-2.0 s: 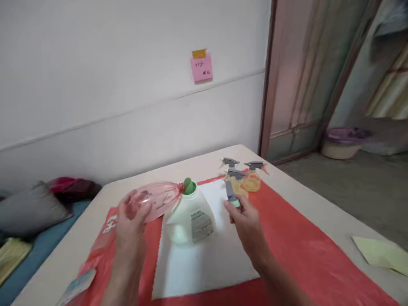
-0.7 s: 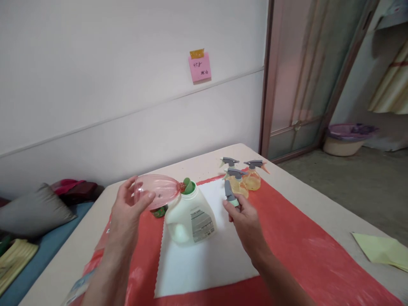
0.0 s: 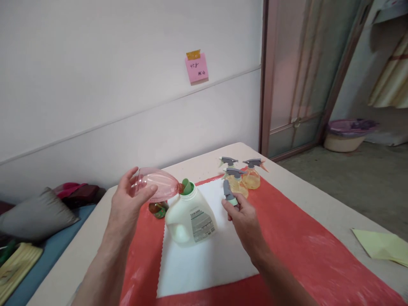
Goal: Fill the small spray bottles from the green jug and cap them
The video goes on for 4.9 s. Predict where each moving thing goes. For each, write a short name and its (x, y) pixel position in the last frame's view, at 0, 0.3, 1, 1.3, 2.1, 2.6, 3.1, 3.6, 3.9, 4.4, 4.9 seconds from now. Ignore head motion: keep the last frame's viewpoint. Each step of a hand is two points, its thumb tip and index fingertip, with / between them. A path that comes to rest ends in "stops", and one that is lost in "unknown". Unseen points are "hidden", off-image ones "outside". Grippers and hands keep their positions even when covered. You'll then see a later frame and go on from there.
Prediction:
pink translucent bottle: (157, 184) (160, 181) (163, 178) (163, 178) (151, 204) (185, 237) (191, 237) (193, 242) (194, 242) (204, 240) (199, 240)
grey spray head with mint collar: (229, 193) (227, 194) (226, 193) (226, 193) (225, 193) (252, 183) (250, 183) (222, 199) (219, 200) (224, 198) (228, 196)
left hand: (155, 183)/(138, 167) (160, 178)/(141, 160) (165, 178)/(143, 154) (163, 179)/(142, 154) (138, 200)/(138, 197) (174, 246)/(175, 227) (186, 244)/(180, 227) (188, 255)/(181, 228) (194, 255)/(176, 230) (201, 253)/(184, 223) (206, 269)/(178, 235)
right hand: (224, 199)/(225, 201) (222, 200)/(223, 201) (222, 200)/(223, 201) (221, 200)/(223, 201) (220, 200)/(222, 199) (247, 182)/(247, 184) (246, 189)/(245, 183) (215, 211)/(211, 200) (213, 212)/(210, 203) (217, 210)/(214, 203) (220, 204)/(220, 198)

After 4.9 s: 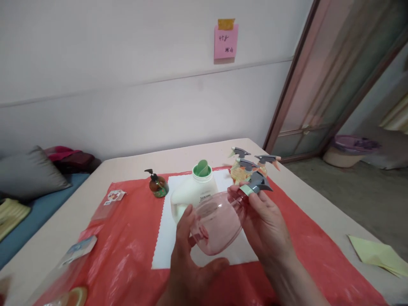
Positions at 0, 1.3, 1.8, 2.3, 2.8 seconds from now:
pink translucent bottle: (217, 223) (206, 243) (145, 206) (155, 205) (156, 202)
grey spray head with mint collar: (256, 183) (223, 218) (114, 194) (142, 192) (144, 187)
left hand: (222, 251)/(190, 215) (223, 264)/(193, 215) (151, 203)/(135, 196) (156, 200)/(149, 197) (161, 203)/(145, 195)
right hand: (249, 190)/(243, 184) (211, 236)/(210, 217) (229, 200)/(227, 195) (234, 192)/(231, 191) (239, 184)/(239, 184)

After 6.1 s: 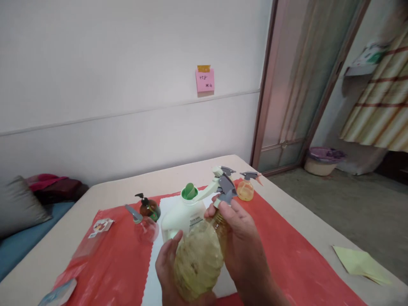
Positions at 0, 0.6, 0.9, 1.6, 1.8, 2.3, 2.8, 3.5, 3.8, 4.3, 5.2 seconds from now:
ribbed yellow bottle: (200, 253) (164, 234) (153, 221) (149, 205) (155, 204) (158, 203) (160, 199) (162, 197) (164, 194) (164, 193) (174, 179)
grey and pale green spray head: (224, 188) (304, 178) (306, 179) (296, 177) (297, 177) (304, 175) (297, 176) (294, 177) (295, 177) (289, 178) (331, 180)
left hand: (204, 278)/(180, 235) (154, 242)/(155, 228) (142, 226)/(143, 216) (137, 204)/(137, 199) (143, 204)/(139, 203) (151, 202)/(139, 201) (154, 200)/(137, 194) (160, 198)/(135, 191) (164, 197)/(139, 189) (164, 199)/(141, 183) (173, 183)/(148, 162)
right hand: (219, 199)/(214, 211) (288, 179)/(278, 178) (284, 177)/(277, 177) (277, 179)/(270, 178) (277, 180)/(269, 177) (284, 181)/(276, 181) (279, 180)/(271, 181) (278, 183)/(268, 182) (277, 182)/(268, 181) (273, 181)/(264, 180) (306, 182)/(296, 182)

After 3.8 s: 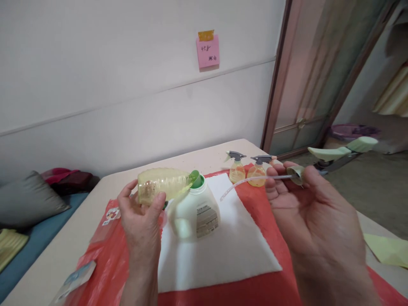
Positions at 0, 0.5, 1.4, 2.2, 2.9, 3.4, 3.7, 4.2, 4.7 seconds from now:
ribbed yellow bottle: (163, 185) (163, 184) (168, 169) (164, 180) (162, 216) (165, 219) (169, 219) (182, 225) (188, 231)
grey and pale green spray head: (335, 156) (326, 158) (386, 158) (386, 158) (325, 167) (334, 167) (305, 167) (233, 185) (225, 178)
left hand: (164, 189)/(137, 180) (165, 190)/(138, 174) (173, 172)/(144, 150) (163, 183)/(127, 166) (152, 232)/(146, 210) (151, 239)/(148, 212) (157, 241)/(150, 213) (179, 248)/(163, 217) (188, 245)/(163, 235)
right hand: (305, 164)/(292, 164) (299, 164)/(285, 164) (346, 163)/(330, 164) (344, 163)/(327, 164) (280, 169)/(268, 166) (285, 168)/(273, 165) (268, 172)/(258, 169) (215, 194)/(211, 186) (211, 192)/(210, 189)

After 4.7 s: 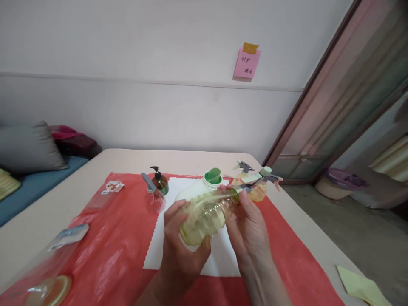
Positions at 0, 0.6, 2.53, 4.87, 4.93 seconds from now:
ribbed yellow bottle: (207, 217) (218, 221) (217, 232) (176, 179) (176, 179)
grey and pale green spray head: (254, 180) (261, 180) (226, 197) (176, 162) (176, 162)
left hand: (201, 229)/(189, 213) (201, 208)/(212, 214) (221, 276)/(212, 218) (172, 181)/(166, 179) (171, 184)/(165, 182)
right hand: (241, 188)/(232, 186) (255, 186)/(239, 185) (194, 220)/(207, 214) outside outside

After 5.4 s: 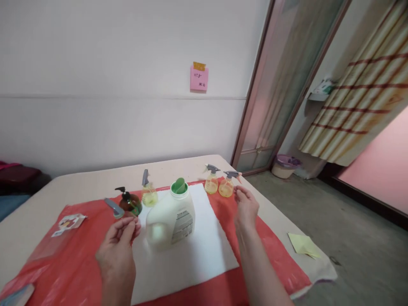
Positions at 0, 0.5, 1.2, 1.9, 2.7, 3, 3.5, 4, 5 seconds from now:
round yellow bottle: (226, 188) (225, 189) (210, 219) (207, 255) (174, 229) (148, 217) (149, 206) (148, 202) (156, 187)
grey spray head with peach collar: (232, 175) (234, 176) (237, 181) (226, 198) (273, 189) (283, 188) (286, 187) (296, 187) (303, 187)
left hand: (136, 218)/(130, 219) (123, 218)/(120, 219) (208, 268)/(169, 237) unknown
right hand: (240, 185)/(239, 185) (224, 176)/(228, 175) (229, 185)/(223, 184) (230, 214)/(213, 204) (259, 181)/(251, 175) (269, 178)/(261, 173) (272, 177)/(262, 175) (281, 176)/(270, 175) (290, 176)/(275, 174)

